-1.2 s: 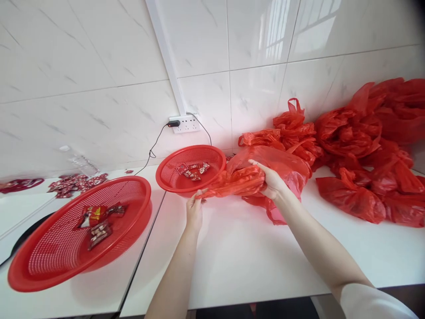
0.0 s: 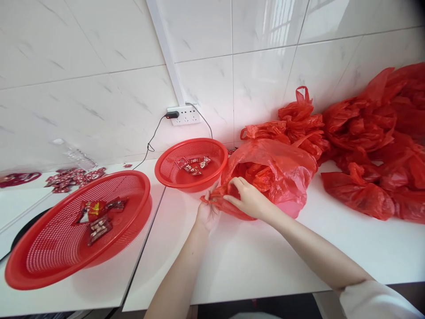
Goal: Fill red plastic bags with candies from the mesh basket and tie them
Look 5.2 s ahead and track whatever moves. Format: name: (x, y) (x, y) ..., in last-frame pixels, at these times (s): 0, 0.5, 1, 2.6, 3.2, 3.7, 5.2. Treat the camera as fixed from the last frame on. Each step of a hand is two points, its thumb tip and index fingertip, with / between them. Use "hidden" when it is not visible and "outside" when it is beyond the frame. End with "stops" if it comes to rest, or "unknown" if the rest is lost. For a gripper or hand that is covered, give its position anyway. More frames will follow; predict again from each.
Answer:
red plastic bag: (232, 204) (237, 190) (240, 190) (220, 220) (219, 219) (221, 224) (229, 222)
red mesh basket: (191, 164) (191, 164) (191, 164) (191, 164) (191, 164) (192, 158) (198, 147)
bunch of wrapped candies: (194, 165) (194, 165) (194, 165) (194, 165) (194, 165) (192, 155) (211, 176)
left hand: (210, 189)/(217, 181) (201, 191)/(204, 186) (233, 201)/(238, 197) (210, 226)/(213, 211) (203, 191)/(203, 197) (198, 193)/(201, 190) (205, 197)/(213, 192)
right hand: (227, 198)/(227, 193) (261, 155)/(261, 161) (245, 176)/(241, 182) (234, 225)/(224, 217) (227, 200)/(227, 199) (220, 209)/(215, 208) (224, 202)/(217, 199)

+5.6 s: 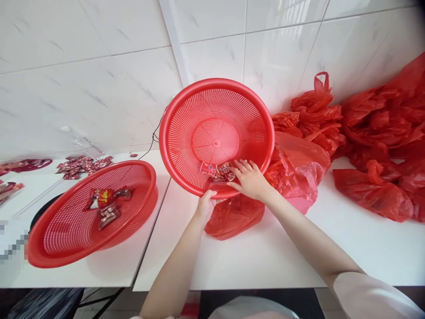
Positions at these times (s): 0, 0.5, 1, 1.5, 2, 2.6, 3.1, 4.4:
red mesh basket: (216, 138) (213, 144) (204, 141) (232, 136) (207, 137) (227, 137) (219, 137) (243, 109)
bunch of wrapped candies: (220, 172) (217, 176) (211, 172) (216, 173) (223, 190) (229, 213) stops
left hand: (216, 191)/(220, 184) (212, 189)/(218, 183) (209, 188)/(215, 183) (224, 196)/(225, 187) (211, 189)/(216, 185) (223, 195)/(223, 188) (217, 192)/(220, 185) (168, 183)/(157, 181)
right hand: (228, 183)/(230, 169) (232, 194)/(224, 187) (230, 188)/(224, 185) (220, 193)/(215, 172) (229, 187)/(218, 187) (223, 185)/(215, 166) (223, 188)/(215, 185) (263, 147)/(253, 149)

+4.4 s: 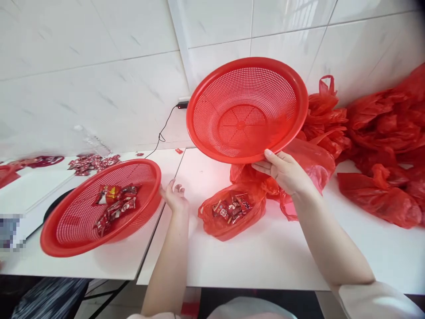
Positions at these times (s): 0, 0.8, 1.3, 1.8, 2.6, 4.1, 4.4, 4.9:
red plastic bag: (232, 211) (232, 211) (232, 211) (232, 211) (231, 216) (246, 207) (239, 193) (237, 197)
red mesh basket: (246, 112) (132, 180) (73, 251) (81, 251) (89, 216) stops
red mesh basket: (103, 206) hidden hidden (184, 156) stops
right hand: (265, 148)/(256, 150) (229, 189)/(216, 199) (140, 237)/(148, 252) (134, 236)/(136, 245) (257, 191)/(259, 178) (247, 166)/(239, 156) (246, 169)/(241, 164) (257, 179)/(256, 182)

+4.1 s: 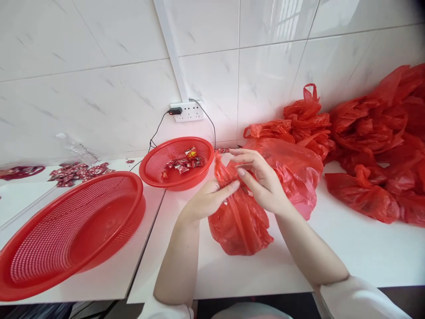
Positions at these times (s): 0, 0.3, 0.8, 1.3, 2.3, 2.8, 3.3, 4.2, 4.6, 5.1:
red plastic bag: (238, 217) (231, 203) (229, 206) (230, 198) (241, 198) (232, 203) (231, 199) (233, 198) (239, 196) (249, 193)
left hand: (240, 183)/(240, 180) (229, 167)/(231, 174) (218, 161)/(230, 161) (226, 169)/(237, 179) (225, 167)/(221, 176) (233, 176)/(231, 177) (234, 173)/(230, 184) (205, 163)/(203, 180) (186, 157)/(194, 183) (204, 170)/(197, 194)
right hand: (239, 173)/(231, 164) (239, 176)/(234, 171) (249, 186)/(248, 189) (234, 189)/(227, 173) (250, 166)/(252, 164) (238, 187)/(236, 179) (243, 175)/(237, 164) (258, 161)/(261, 163) (266, 153)/(267, 154) (302, 139)/(294, 145)

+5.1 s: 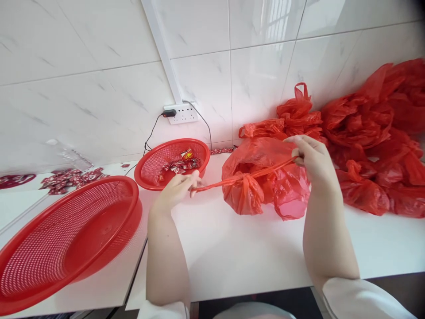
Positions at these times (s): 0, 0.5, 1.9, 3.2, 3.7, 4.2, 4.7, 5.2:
red plastic bag: (244, 192) (239, 208) hidden hidden hidden hidden hidden hidden
red plastic bag: hidden hidden hidden (232, 188) (204, 202) (205, 202) (213, 214) (204, 225)
left hand: (199, 171)/(193, 195) (210, 173)/(210, 182) (254, 201)/(248, 186) (161, 168)/(158, 172) (115, 197)/(119, 196) (215, 215)/(218, 216) (208, 223)/(203, 213) (232, 242)/(235, 219)
right hand: (293, 137)/(286, 143) (231, 205)/(232, 198) (335, 149)/(336, 144) (261, 184)/(268, 183) (252, 203)/(252, 213) (224, 232)/(226, 232) (244, 218)/(240, 206) (227, 218)/(224, 220)

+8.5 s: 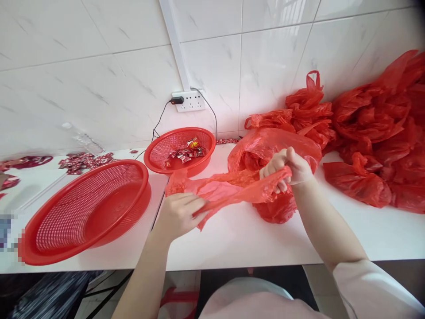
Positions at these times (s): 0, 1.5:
red plastic bag: (226, 191) (229, 201)
left hand: (209, 207)/(203, 212) (178, 174)/(185, 172)
right hand: (280, 146)/(279, 175) (233, 198)/(226, 197)

